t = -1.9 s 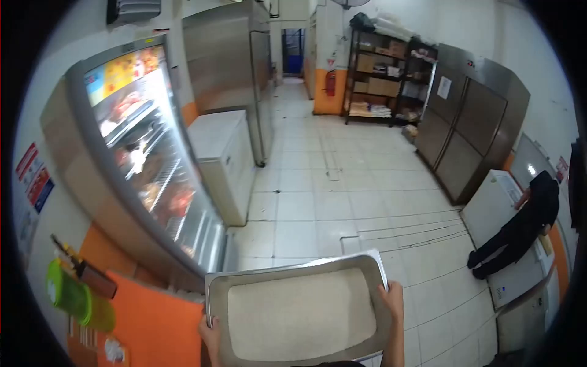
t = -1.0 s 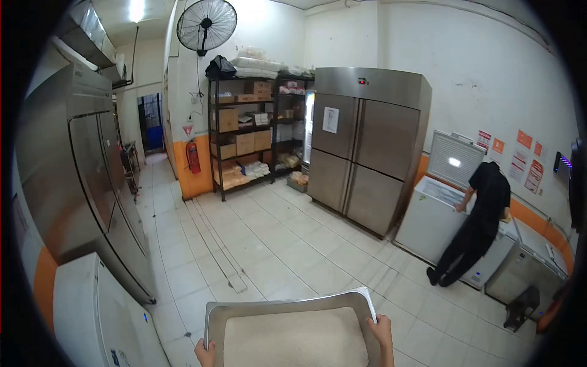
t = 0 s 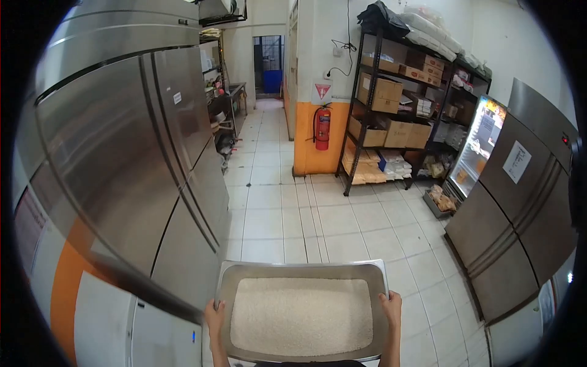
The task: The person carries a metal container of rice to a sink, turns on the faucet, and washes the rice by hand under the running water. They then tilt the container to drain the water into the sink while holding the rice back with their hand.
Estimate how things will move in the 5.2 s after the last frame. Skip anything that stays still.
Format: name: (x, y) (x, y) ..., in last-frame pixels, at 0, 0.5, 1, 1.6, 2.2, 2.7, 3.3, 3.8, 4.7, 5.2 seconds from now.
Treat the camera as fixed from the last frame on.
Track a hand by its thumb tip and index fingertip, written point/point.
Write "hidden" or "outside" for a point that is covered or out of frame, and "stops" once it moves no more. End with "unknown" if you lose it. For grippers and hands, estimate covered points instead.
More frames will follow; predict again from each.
rectangular steel container: (303, 312) (277, 216) (265, 161) (259, 129) (260, 111) (260, 102) (252, 94) (245, 91) (231, 92) (228, 91)
white rice: (302, 317) (276, 210) (263, 153) (259, 122) (258, 106) (259, 97) (251, 90) (245, 87) (232, 87) (228, 87)
left hand: (223, 304)/(217, 303) (217, 216)/(213, 219) (222, 153)/(218, 155) (229, 125)/(227, 126) (237, 105)/(235, 106) (239, 98)/(238, 99) (235, 89)/(234, 90) (232, 88)/(232, 89) (225, 88)/(224, 89) (225, 87)/(226, 87)
right hand: (382, 295)/(385, 301) (328, 186)/(330, 189) (303, 138)/(305, 142) (286, 112)/(287, 113) (282, 99)/(283, 100) (278, 90)/(279, 90) (269, 86)/(269, 86) (256, 82)/(257, 82) (234, 84)/(235, 84) (223, 82)/(222, 82)

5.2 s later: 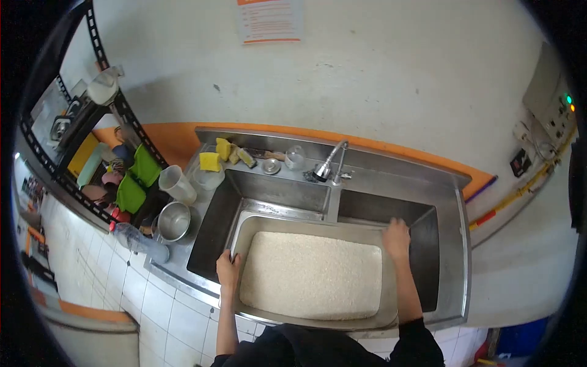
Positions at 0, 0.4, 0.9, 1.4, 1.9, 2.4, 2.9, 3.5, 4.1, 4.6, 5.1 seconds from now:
white rice: (312, 275) (310, 274) (304, 274) (301, 276) (303, 280) (303, 283) (307, 279) (309, 279) (313, 277) stops
chrome swivel faucet spout: (327, 164) (327, 164) (327, 164) (339, 172) stops
left hand: (237, 255)/(231, 259) (238, 255)/(231, 257) (243, 258)/(233, 255) (241, 257)/(232, 247) (243, 248)/(235, 233) (290, 252)/(296, 252) (293, 250)/(293, 242) (283, 247)/(283, 241) (287, 248)/(275, 246) (310, 252)/(319, 256) (319, 249)/(329, 248)
right hand: (387, 231)/(393, 225) (347, 180)/(349, 172) (338, 194)/(337, 190) (337, 172)/(333, 175) (314, 340)/(282, 328) (232, 343)/(224, 341) (292, 276)/(303, 256) (296, 269)/(312, 249) (343, 262)/(355, 251) (309, 272)/(315, 262) (324, 246)/(326, 240)

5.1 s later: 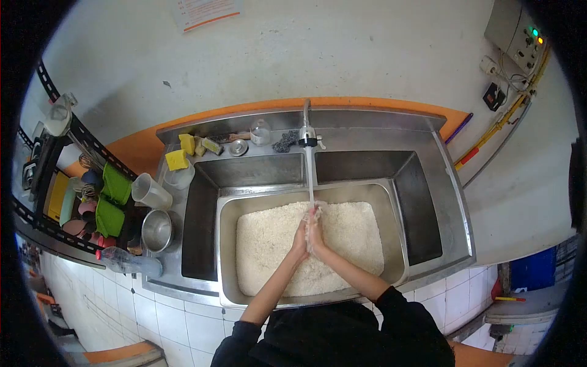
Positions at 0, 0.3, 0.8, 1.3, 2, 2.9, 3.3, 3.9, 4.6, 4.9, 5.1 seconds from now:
left hand: (306, 218)/(316, 215) (295, 212)/(310, 211) (292, 218)/(289, 223) (304, 216)/(316, 217) (279, 227)/(268, 227) (290, 212)/(305, 209) (295, 228)/(297, 218) (276, 213)/(277, 214) (266, 211)/(268, 214) unknown
right hand: (310, 213)/(311, 207) (310, 220)/(314, 207) (308, 215)/(308, 216) (304, 216)/(314, 207) (335, 225)/(342, 228) (313, 214)/(321, 202) (297, 258)/(316, 233) (309, 275)/(294, 250) (272, 262)/(272, 234) (305, 248)/(302, 225) (271, 267)/(270, 241)

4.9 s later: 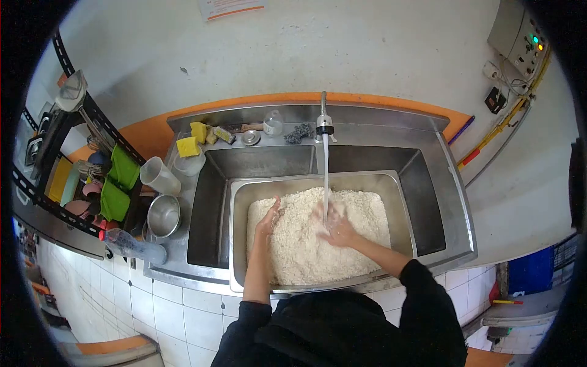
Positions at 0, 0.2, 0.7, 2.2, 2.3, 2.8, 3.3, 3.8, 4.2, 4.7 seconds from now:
right hand: (317, 234)/(316, 211) (284, 252)/(285, 225) (287, 274)/(275, 252) (350, 234)/(345, 241) (337, 237)/(330, 242) (335, 216)/(333, 218) (335, 203)/(330, 195) (319, 207)/(324, 189) (331, 210)/(332, 188) (335, 200)/(337, 191)

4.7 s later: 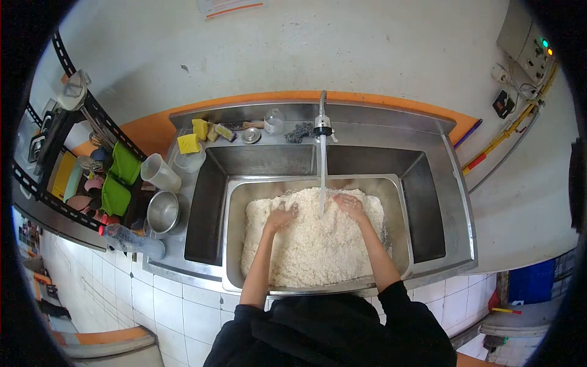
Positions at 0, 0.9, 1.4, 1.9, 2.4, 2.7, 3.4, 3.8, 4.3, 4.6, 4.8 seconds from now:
left hand: (299, 207)/(284, 201) (301, 203)/(312, 201) (315, 215)/(311, 202) (306, 215)/(299, 214) (309, 206)/(318, 214) (295, 213)/(312, 208) (313, 209)/(316, 208) (297, 219)/(292, 214) (302, 202)/(310, 205) (294, 205)/(307, 208) (308, 213)/(314, 207)
right hand: (332, 202)/(336, 193) (300, 217)/(308, 204) (344, 210)/(353, 203) (340, 219)/(337, 213) (329, 215)/(323, 213) (304, 223)/(314, 206) (337, 216)/(338, 200) (343, 221)/(338, 220) (314, 212)/(310, 209) (302, 220)/(314, 201) (316, 224)/(323, 203)

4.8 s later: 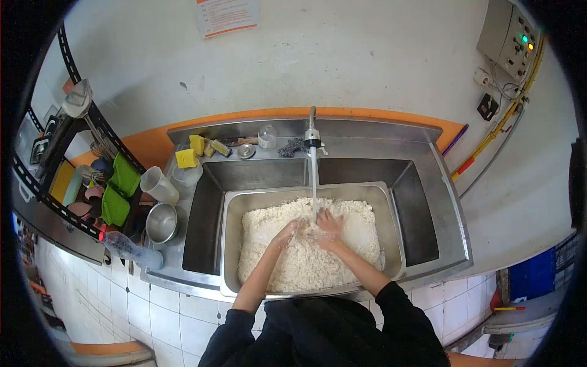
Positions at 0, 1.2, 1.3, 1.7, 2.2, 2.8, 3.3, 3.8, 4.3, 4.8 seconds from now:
left hand: (301, 221)/(307, 216) (286, 215)/(301, 212) (287, 215)/(301, 213) (284, 209)/(291, 207) (255, 225)/(251, 224) (279, 209)/(280, 218) (295, 253)/(301, 239) (290, 241)/(292, 220) (284, 233)/(285, 219) (284, 231)/(286, 219)
right hand: (310, 232)/(316, 212) (292, 227)/(301, 212) (284, 234)/(299, 214) (328, 231)/(330, 212) (355, 214)/(364, 204) (313, 206)/(306, 206) (305, 272)/(307, 240) (305, 240)/(308, 228) (283, 217)/(281, 215) (314, 211)/(305, 211)

